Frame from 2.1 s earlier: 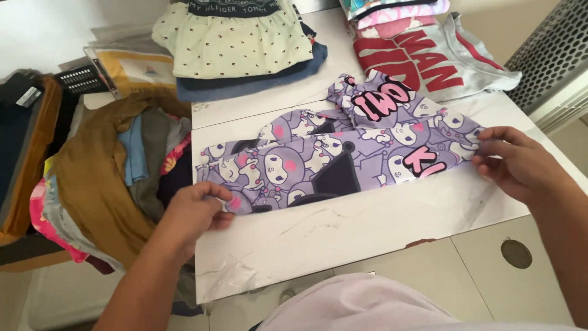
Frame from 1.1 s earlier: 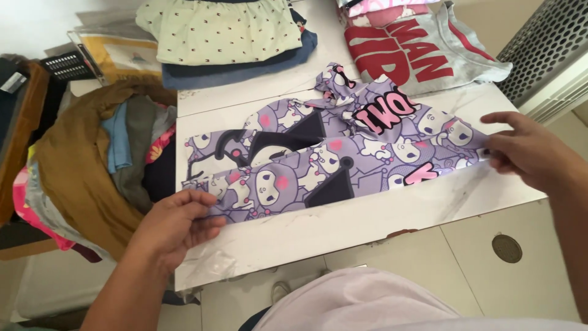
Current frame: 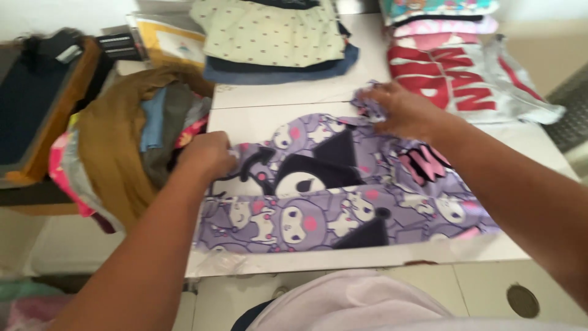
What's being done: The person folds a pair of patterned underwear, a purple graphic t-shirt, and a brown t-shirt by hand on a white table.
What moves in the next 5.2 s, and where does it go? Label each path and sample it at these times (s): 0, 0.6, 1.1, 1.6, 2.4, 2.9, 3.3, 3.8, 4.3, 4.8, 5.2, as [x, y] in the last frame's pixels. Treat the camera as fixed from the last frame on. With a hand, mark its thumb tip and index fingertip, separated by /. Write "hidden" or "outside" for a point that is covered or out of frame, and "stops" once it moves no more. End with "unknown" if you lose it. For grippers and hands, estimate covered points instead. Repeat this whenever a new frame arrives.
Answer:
purple Kuromi graphic t-shirt: [345, 184] [330, 163] [330, 155] [335, 155] [335, 146] [336, 149] [329, 142] [339, 151] [339, 155] [347, 150] [346, 152]
left hand: [229, 161]/[227, 152] [234, 100]/[241, 103] [230, 102]/[239, 101] [240, 101]/[237, 99] [288, 105]/[292, 97] [382, 128]/[382, 133] [367, 166]/[380, 165] [369, 182]/[382, 177] [348, 139]/[348, 141] [417, 84]/[402, 73] [402, 57]/[404, 52]
right hand: [379, 125]/[369, 95] [385, 96]/[388, 84] [400, 89]/[396, 82] [400, 87]/[402, 79] [429, 67]/[432, 60] [427, 131]/[433, 124] [464, 160]/[464, 150] [473, 178]/[473, 173] [408, 129]/[404, 134] [413, 112]/[393, 123] [414, 107]/[391, 122]

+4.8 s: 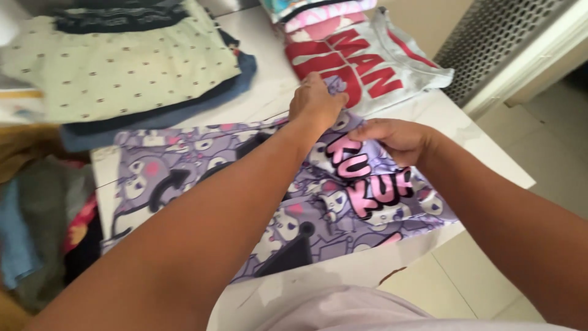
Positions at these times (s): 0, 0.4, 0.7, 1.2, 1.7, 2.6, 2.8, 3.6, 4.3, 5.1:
purple Kuromi graphic t-shirt: [299, 188] [298, 192] [295, 186] [303, 180] [303, 183] [287, 206] [282, 209] [287, 212] [294, 214] [290, 209]
left hand: [342, 94]/[322, 84] [320, 73]/[319, 67] [308, 67]/[310, 56] [267, 98]/[270, 88] [153, 201]/[128, 202] [150, 283]/[138, 266] [133, 278]/[123, 268] [133, 256]/[99, 254] [138, 276]/[111, 263] [176, 180]/[176, 172]
right hand: [352, 132]/[335, 145] [348, 120]/[330, 140] [352, 122]/[337, 126] [405, 76]/[415, 59] [281, 217]/[272, 193] [387, 197]/[391, 178] [395, 192]/[404, 186] [422, 197]/[431, 200] [435, 188]/[447, 184] [363, 121]/[364, 116]

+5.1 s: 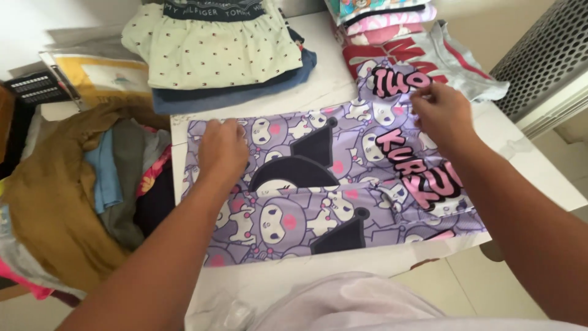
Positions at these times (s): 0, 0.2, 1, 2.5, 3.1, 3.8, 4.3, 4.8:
purple Kuromi graphic t-shirt: [331, 177] [328, 177] [343, 190] [338, 198] [340, 192] [337, 193] [333, 190] [334, 186]
left hand: [236, 138]/[237, 131] [229, 125]/[230, 111] [210, 184]/[213, 169] [415, 176]/[415, 163] [382, 160]/[372, 149] [356, 130]/[346, 132] [347, 126]/[338, 128] [410, 144]/[407, 135]
right hand: [410, 102]/[410, 100] [393, 80]/[400, 70] [469, 128]/[466, 116] [466, 153]/[480, 146] [472, 129]/[478, 129] [467, 110]/[458, 105] [444, 103]/[447, 104] [446, 113]/[453, 113]

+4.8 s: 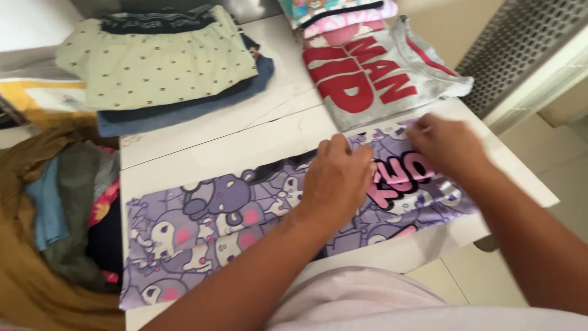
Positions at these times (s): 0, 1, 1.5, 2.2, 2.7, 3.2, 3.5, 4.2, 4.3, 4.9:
purple Kuromi graphic t-shirt: [299, 211] [300, 208] [307, 211] [293, 214] [256, 229] [266, 217] [315, 206] [324, 206] stops
left hand: [369, 168]/[365, 158] [244, 210]/[217, 182] [160, 249]/[131, 243] [141, 250]/[127, 254] [86, 191]/[79, 186] [314, 276]/[310, 247] [313, 261]/[292, 249] [310, 288]/[295, 254] [314, 286]/[297, 250] [317, 226]/[311, 233]
right hand: [410, 129]/[419, 127] [358, 172]/[354, 147] [269, 220]/[263, 187] [216, 244]/[213, 210] [192, 235]/[190, 211] [263, 187]/[252, 175] [361, 175]/[349, 159] [374, 184]/[381, 157] [377, 177]/[384, 152] [367, 185]/[368, 151]

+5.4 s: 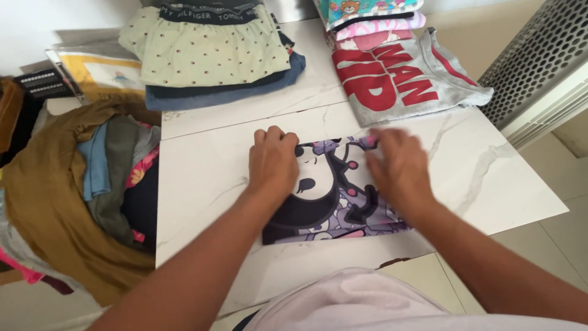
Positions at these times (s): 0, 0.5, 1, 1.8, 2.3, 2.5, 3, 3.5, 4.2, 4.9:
purple Kuromi graphic t-shirt: [335, 188] [339, 190] [335, 187] [330, 179] [384, 156] [368, 135] [356, 174] [351, 174] [348, 174] [362, 19]
left hand: [288, 152]/[295, 141] [293, 143]/[288, 137] [327, 184]/[317, 155] [275, 162]/[275, 167] [364, 171]/[375, 154] [336, 199]/[358, 191] [303, 181]/[312, 164] [274, 179]/[254, 163] [295, 164]/[300, 161] outside
right hand: [365, 156]/[369, 131] [376, 125]/[386, 131] [339, 173]/[335, 148] [355, 192]/[350, 185] [356, 160]/[334, 164] [385, 138]/[356, 136] [418, 135]/[400, 141] [409, 154]/[407, 161] [395, 159]/[388, 157] outside

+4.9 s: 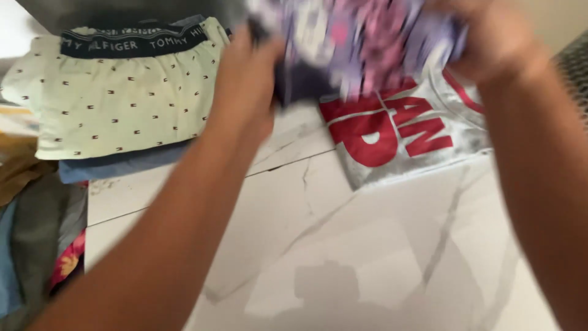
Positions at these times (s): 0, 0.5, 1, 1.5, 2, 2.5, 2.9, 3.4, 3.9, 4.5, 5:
purple Kuromi graphic t-shirt: [358, 44] [353, 26] [349, 11] [346, 0] stops
brown t-shirt: [18, 170] [18, 170] [18, 170] [18, 170] outside [70, 269] [250, 271] [295, 271] [351, 330] [274, 194] [282, 313]
left hand: [281, 38]/[282, 24] [340, 30]/[334, 6] [308, 79]/[309, 69] [39, 275]/[28, 273] outside outside/[154, 322] outside [227, 199]/[195, 172] outside/[353, 320] [157, 198]/[138, 169] [202, 330]/[196, 303]

